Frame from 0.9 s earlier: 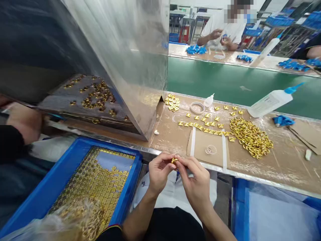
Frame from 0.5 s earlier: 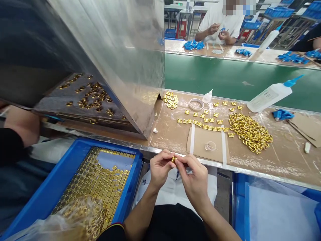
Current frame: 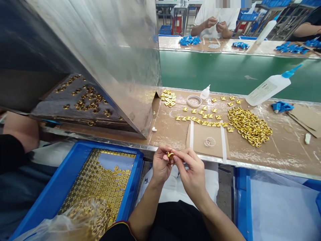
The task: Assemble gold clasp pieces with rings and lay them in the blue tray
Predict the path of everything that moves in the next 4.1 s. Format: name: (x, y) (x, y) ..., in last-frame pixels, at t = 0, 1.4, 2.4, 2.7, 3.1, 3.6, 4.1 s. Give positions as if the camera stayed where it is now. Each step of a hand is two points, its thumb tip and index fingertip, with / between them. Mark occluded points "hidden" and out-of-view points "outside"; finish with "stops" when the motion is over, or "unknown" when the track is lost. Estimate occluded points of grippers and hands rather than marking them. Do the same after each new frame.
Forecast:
gold clasp with ring: (170, 155) (167, 157) (165, 157) (165, 158) (172, 168) (176, 170) (175, 171)
left hand: (167, 157)/(170, 152) (167, 149)/(168, 159) (163, 152)/(167, 159) (163, 153)/(165, 161) (170, 160)/(175, 166) (175, 164)/(178, 169) (174, 166)/(178, 168)
right hand: (175, 156)/(169, 152) (172, 160)/(169, 160) (170, 159)/(167, 159) (170, 159)/(167, 160) (175, 158)/(171, 161) (181, 169)/(177, 170) (176, 169)/(174, 172)

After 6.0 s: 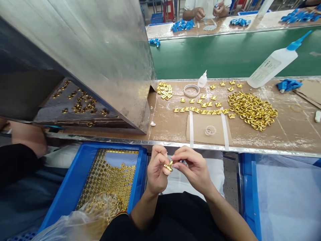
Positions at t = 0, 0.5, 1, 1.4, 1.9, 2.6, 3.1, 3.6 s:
gold clasp with ring: (169, 166) (170, 168) (169, 160) (167, 160) (164, 159) (168, 169) (171, 173) (171, 171)
left hand: (168, 166)/(170, 169) (174, 166)/(172, 171) (169, 156)/(170, 165) (165, 156)/(168, 163) (161, 154)/(166, 162) (169, 168)/(168, 171) (174, 177)/(172, 172) (173, 177)/(172, 170)
right hand: (173, 165)/(169, 161) (173, 165)/(172, 172) (171, 157)/(170, 161) (170, 158)/(168, 162) (165, 156)/(164, 161) (171, 175)/(165, 160) (172, 180)/(167, 163) (172, 177)/(169, 160)

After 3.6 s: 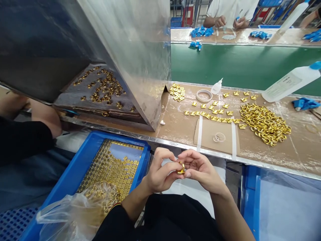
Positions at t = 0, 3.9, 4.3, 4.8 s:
square gold clasp piece: hidden hidden (123, 154) (189, 166)
left hand: (183, 176)/(181, 169) (130, 156)/(126, 154) (124, 156)/(127, 153) (190, 165)/(192, 167)
right hand: (182, 175)/(179, 159) (247, 144)/(248, 150) (245, 154)/(242, 154) (192, 164)/(192, 172)

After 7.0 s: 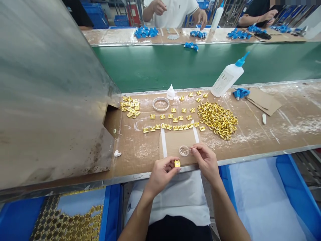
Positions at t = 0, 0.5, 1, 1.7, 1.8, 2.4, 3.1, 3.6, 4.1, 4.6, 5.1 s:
thin applicator stick: (189, 149) (188, 148) (190, 148) (184, 163) stops
right hand: (193, 147)/(190, 150) (194, 145)/(190, 147) (197, 144)/(193, 146) (189, 160)/(185, 161) (189, 161)/(185, 162) (186, 163)/(182, 163) stops

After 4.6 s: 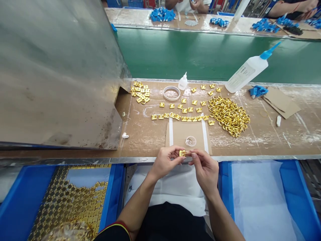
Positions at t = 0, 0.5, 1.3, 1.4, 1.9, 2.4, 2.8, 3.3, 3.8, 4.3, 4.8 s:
thin applicator stick: (189, 153) (189, 152) (188, 152) (188, 152) (189, 152) (198, 145) (192, 138) (196, 139) (194, 149) (187, 151) (187, 150)
left hand: (187, 158)/(186, 153) (187, 158)/(186, 153) (186, 155)/(185, 151) (187, 155)/(185, 151) (186, 155)/(185, 151) stops
right hand: (192, 153)/(188, 152) (193, 152)/(189, 151) (192, 154)/(188, 152) (192, 154)/(188, 153) (193, 153)/(187, 153) (202, 148)/(198, 146) (196, 140)/(190, 139) (202, 139)/(198, 140) (201, 147)/(196, 147) (193, 150)/(188, 150) (192, 150)/(188, 150)

